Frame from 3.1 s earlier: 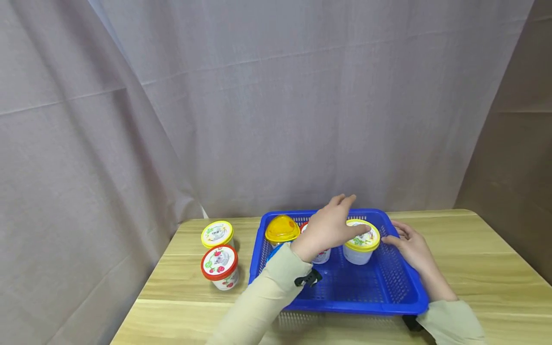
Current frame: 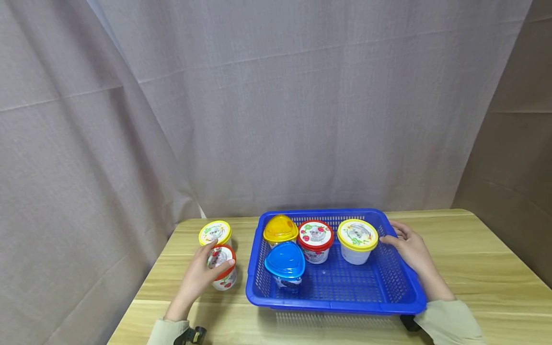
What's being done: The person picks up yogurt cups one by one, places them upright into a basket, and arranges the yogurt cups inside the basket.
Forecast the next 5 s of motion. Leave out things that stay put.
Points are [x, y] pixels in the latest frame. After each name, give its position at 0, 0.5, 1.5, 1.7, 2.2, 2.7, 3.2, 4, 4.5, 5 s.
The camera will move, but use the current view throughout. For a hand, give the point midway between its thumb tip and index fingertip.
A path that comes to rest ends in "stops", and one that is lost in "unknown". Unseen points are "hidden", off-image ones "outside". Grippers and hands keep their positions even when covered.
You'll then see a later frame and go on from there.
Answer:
strawberry yogurt cup with red-rimmed lid: [220, 267] [220, 267] [220, 267] [221, 266] [221, 265] [221, 264] [219, 266] [218, 266] [214, 261] [212, 253]
left hand: [235, 249] [234, 254] [228, 257] [228, 258] [229, 257] [228, 256] [228, 257] [228, 259] [223, 253] [221, 247]

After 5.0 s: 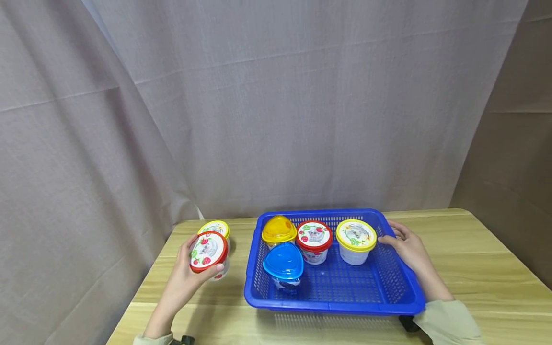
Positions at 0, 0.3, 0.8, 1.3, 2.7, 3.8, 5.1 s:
strawberry yogurt cup with red-rimmed lid: [210, 255] [212, 252] [226, 247] [249, 247] [293, 241] [324, 250] [328, 257]
left hand: [219, 248] [223, 246] [237, 243] [259, 241] [304, 236] [335, 245] [342, 251]

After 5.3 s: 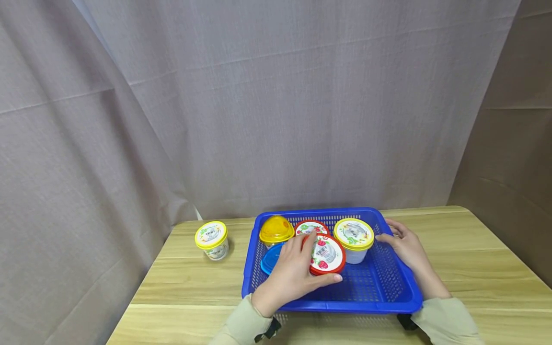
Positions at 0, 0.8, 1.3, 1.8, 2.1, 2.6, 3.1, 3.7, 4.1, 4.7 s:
strawberry yogurt cup with red-rimmed lid: [324, 259] [322, 266] [322, 271] [321, 273] [321, 273] [319, 275] [319, 277] [316, 274] stops
left hand: [336, 252] [335, 260] [335, 266] [334, 268] [328, 268] [326, 272] [324, 272] [320, 273] [320, 277] [315, 263]

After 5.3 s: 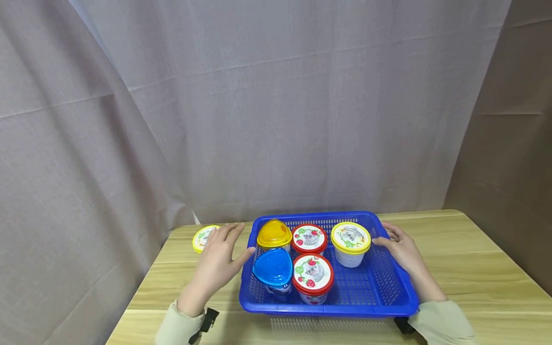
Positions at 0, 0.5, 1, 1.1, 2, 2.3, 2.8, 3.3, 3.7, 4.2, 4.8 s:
left hand: [259, 236] [227, 236] [214, 238] [213, 239] [215, 244] [217, 244] [218, 242] [218, 242] [217, 240] stops

